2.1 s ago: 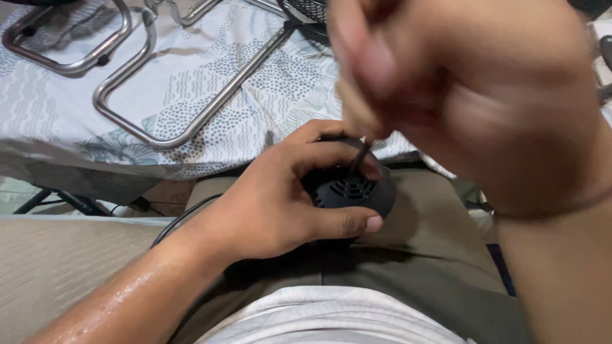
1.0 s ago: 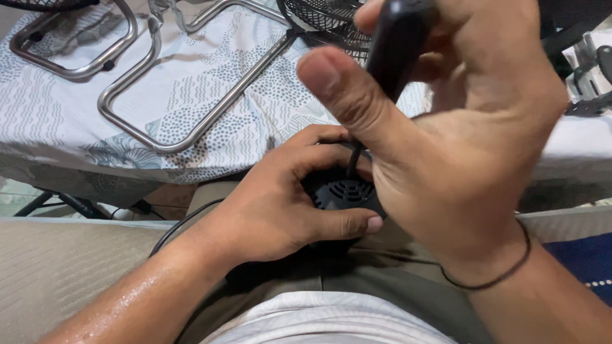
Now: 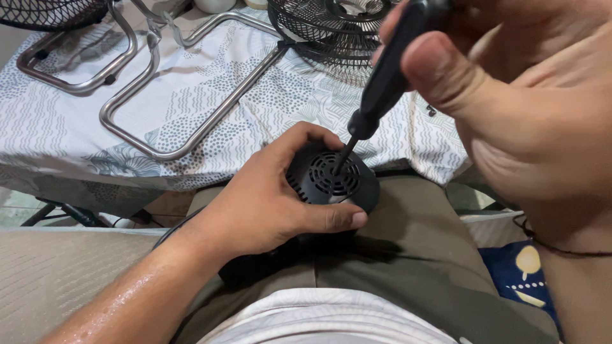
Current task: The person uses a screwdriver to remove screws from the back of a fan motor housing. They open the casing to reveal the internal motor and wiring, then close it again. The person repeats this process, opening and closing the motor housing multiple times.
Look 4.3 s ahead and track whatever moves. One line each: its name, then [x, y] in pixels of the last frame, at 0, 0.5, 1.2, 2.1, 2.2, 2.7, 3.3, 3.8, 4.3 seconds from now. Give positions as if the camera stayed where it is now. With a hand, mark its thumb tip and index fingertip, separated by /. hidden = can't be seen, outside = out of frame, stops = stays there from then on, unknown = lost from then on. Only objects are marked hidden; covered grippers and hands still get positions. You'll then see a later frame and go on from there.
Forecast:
black-handled screwdriver: [380, 94] [372, 83] [363, 76] [370, 86] [385, 84] [386, 88] [395, 98] [382, 102] [378, 102]
left hand: [357, 222]/[340, 155] [360, 220]/[343, 154] [359, 223]/[342, 159] [361, 225]/[347, 158] [361, 225]/[351, 162] [362, 224]/[349, 170] stops
right hand: [403, 42]/[391, 14] [421, 32]/[396, 23] [406, 25]/outside [384, 47]/outside [395, 29]/outside [377, 75]/outside [384, 59]/outside [376, 71]/outside [385, 86]/[377, 7]

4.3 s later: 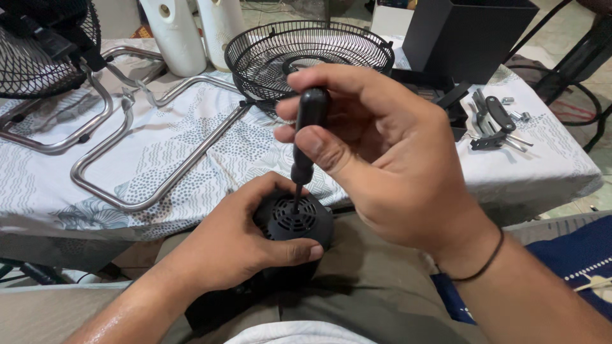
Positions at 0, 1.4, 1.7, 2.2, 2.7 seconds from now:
black-handled screwdriver: [305, 153] [324, 150] [324, 153] [309, 159] [311, 164]
left hand: [319, 252]/[305, 204] [315, 258]/[302, 204] [317, 256]/[303, 204] [318, 254]/[310, 205] [321, 252]/[300, 178]
right hand: [305, 142]/[300, 88] [300, 136]/[320, 86] [324, 140]/[314, 75] [299, 132]/[293, 88] [295, 147]/[280, 119]

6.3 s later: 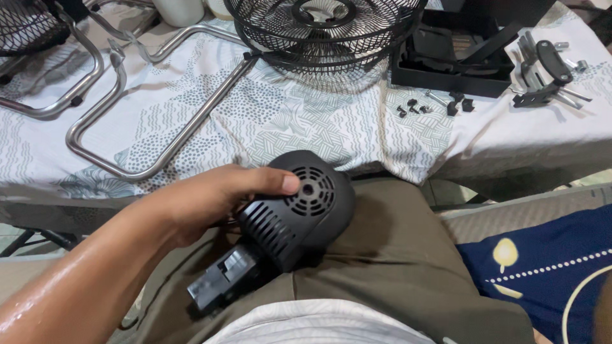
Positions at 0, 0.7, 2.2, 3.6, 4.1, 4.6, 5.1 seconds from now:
black-handled screwdriver: hidden [391, 153] [389, 161] [384, 152] [378, 153] [375, 150] [403, 203]
black fan motor housing: [296, 208] [309, 189] [303, 206] [289, 178] stops
left hand: [286, 183]/[296, 208] [301, 135]/[305, 186] [258, 130]/[262, 145] [269, 236]/[261, 129] [270, 236]/[260, 125] [273, 235]/[255, 126] [280, 238]/[247, 127]
right hand: [355, 19]/[375, 25] [340, 165]/[365, 185] [324, 228]/[336, 166] [332, 182]/[313, 167] [315, 172]/[329, 168] [320, 165]/[342, 171] [332, 155]/[340, 170]

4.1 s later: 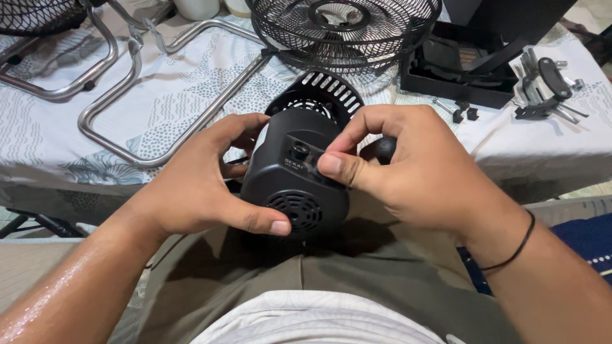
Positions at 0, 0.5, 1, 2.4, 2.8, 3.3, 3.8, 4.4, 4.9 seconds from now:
black-handled screwdriver: [385, 150] [382, 148] [407, 200] [350, 152] [372, 142] [392, 161] [374, 163] [361, 139] [387, 149]
black fan motor housing: [298, 170] [299, 169] [300, 169] [283, 169] [303, 160] [302, 160] [293, 159] [300, 159] [298, 158]
left hand: [278, 225]/[269, 120] [281, 225]/[264, 121] [287, 229]/[256, 121] [269, 244]/[241, 123] [304, 226]/[262, 113] [295, 218]/[249, 118] [285, 216]/[244, 122] [301, 227]/[250, 123] [296, 220]/[247, 118]
right hand: [325, 165]/[337, 163] [330, 160]/[349, 166] [341, 151]/[346, 166] [282, 193]/[278, 161] [321, 141]/[326, 130] [336, 217]/[311, 128] [319, 219]/[298, 136] [314, 156]/[316, 149] [336, 155]/[321, 129]

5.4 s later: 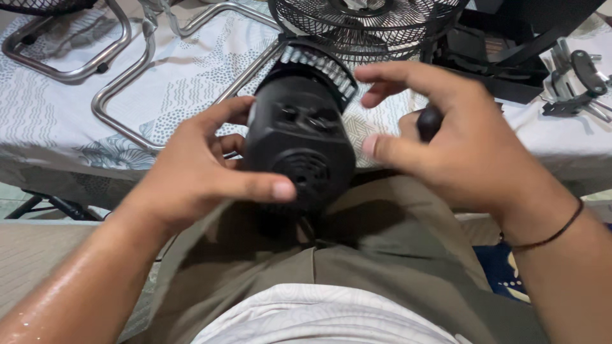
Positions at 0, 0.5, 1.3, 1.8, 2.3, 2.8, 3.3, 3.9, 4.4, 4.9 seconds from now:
black-handled screwdriver: [429, 124] [424, 186] [426, 101] [400, 140] [398, 138] [401, 140] [397, 141] [398, 148] [403, 157] [394, 169]
black fan motor housing: [301, 139] [292, 141] [290, 141] [308, 149] [308, 149] [310, 150] [309, 150] [310, 150] [315, 153] [309, 151]
left hand: [284, 188]/[258, 105] [220, 139]/[272, 122] [247, 81]/[264, 81] [283, 83]/[292, 95] [286, 82]/[294, 96] [294, 88]/[302, 101] [299, 86]/[291, 99] [283, 209]/[302, 78] [300, 206]/[311, 93] [335, 190]/[297, 100]
right hand: [372, 150]/[356, 78] [357, 123]/[343, 126] [359, 109]/[371, 69] [316, 76]/[318, 93] [326, 77]/[317, 88] [322, 82]/[322, 94] [322, 80]/[321, 98] [336, 75]/[329, 91] [331, 81]/[343, 105] [314, 71]/[327, 108]

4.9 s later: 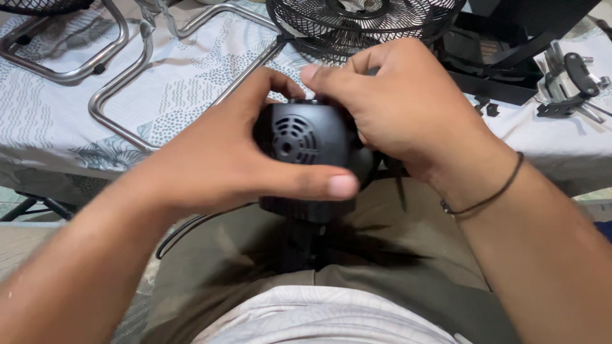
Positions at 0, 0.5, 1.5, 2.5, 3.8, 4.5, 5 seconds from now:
black-handled screwdriver: [395, 170] [444, 167] [428, 173] [432, 139] [467, 165] [398, 201] [467, 147]
black fan motor housing: [311, 153] [284, 132] [309, 114] [284, 50] [258, 72] [265, 70] [266, 71]
left hand: [337, 191]/[299, 102] [266, 123]/[244, 68] [249, 68]/[300, 73] outside [158, 11]/[264, 29] [165, 10]/[263, 15] [166, 11]/[261, 15]
right hand: [316, 74]/[329, 110] [398, 86]/[385, 97] [386, 111]/[360, 133] [485, 8]/[369, 52] [388, 93]/[386, 106] [333, 119]/[337, 143] [467, 45]/[474, 83]

